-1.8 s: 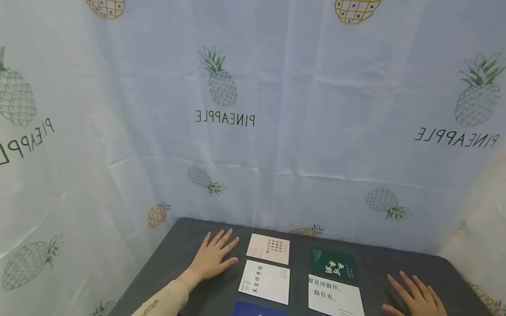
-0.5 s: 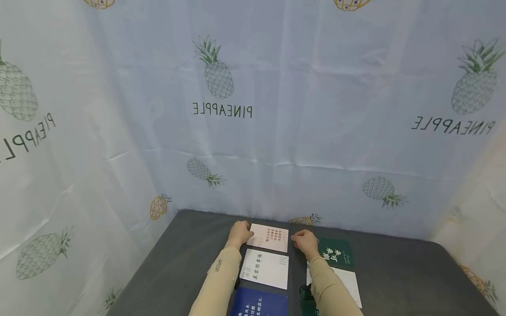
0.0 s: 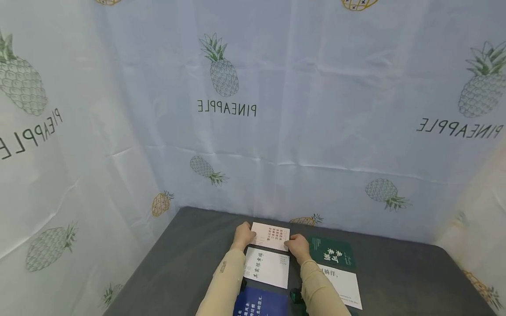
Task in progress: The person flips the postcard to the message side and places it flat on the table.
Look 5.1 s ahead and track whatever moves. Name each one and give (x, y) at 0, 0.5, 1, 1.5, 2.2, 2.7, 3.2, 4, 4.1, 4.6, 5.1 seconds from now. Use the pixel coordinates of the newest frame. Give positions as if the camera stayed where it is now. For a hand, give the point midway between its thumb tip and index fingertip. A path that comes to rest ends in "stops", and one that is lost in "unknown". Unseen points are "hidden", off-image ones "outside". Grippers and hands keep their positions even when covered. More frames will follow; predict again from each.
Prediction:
pink postcard with red text: (270, 236) (271, 232) (275, 222) (273, 231) (272, 238) stops
dark green postcard with white calligraphy: (331, 253) (331, 253) (331, 253) (331, 253) (331, 253) (331, 253) (331, 253) (333, 253) (333, 253) (329, 251) (333, 242)
right hand: (290, 244) (292, 239) (298, 224) (292, 236) (291, 247) (289, 248) (303, 239) (355, 254) (355, 256) (353, 258) (358, 244)

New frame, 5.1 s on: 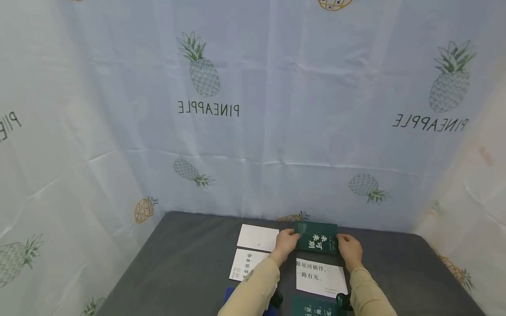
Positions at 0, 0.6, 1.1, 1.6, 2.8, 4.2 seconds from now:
left hand: (298, 235) (300, 236) (298, 247) (298, 251) (300, 241) (239, 265)
right hand: (343, 239) (343, 234) (339, 247) (338, 253) (336, 245) (279, 271)

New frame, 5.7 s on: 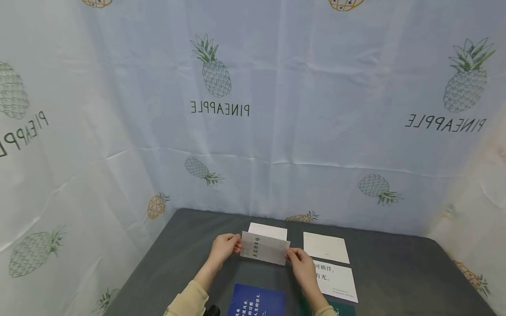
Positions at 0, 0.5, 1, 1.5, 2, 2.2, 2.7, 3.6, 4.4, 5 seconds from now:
white postcard with one line of calligraphy: (265, 248) (261, 254) (259, 264) stops
white postcard with two lines of black text: (332, 280) (332, 280) (332, 280) (332, 280) (332, 280) (332, 280) (332, 280) (330, 279) (328, 277) (331, 263)
left hand: (239, 244) (241, 252) (240, 260) (238, 263) (238, 263) (238, 263) (260, 255) (307, 275) (309, 273) (308, 258)
right hand: (288, 255) (283, 260) (281, 268) (282, 269) (281, 270) (281, 269) (288, 259) (351, 274) (356, 280) (363, 266)

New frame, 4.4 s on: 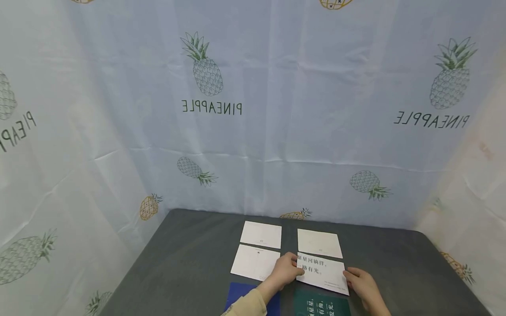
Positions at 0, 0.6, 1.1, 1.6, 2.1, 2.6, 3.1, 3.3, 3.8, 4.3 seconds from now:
white postcard with two lines of black text: (322, 273) (324, 259) (324, 259) (322, 263) (321, 268) (322, 271) stops
left hand: (303, 269) (302, 255) (298, 251) (300, 261) (300, 269) (302, 272) (302, 272) (302, 271) (300, 268) (281, 269)
right hand: (349, 275) (355, 261) (353, 264) (346, 271) (345, 277) (346, 282) (345, 283) (345, 283) (340, 276) (308, 274)

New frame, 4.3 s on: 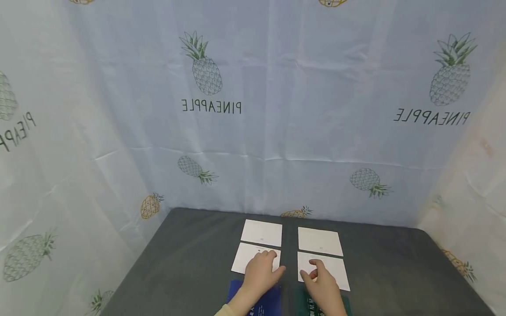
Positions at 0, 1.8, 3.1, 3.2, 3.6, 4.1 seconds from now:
blue postcard with white text: (264, 304) (255, 299) (248, 293) (249, 293) stops
left hand: (281, 267) (234, 297) (225, 289) (227, 290) (230, 295) (228, 298)
right hand: (308, 271) (282, 307) (274, 298) (273, 300) (270, 306) (269, 308)

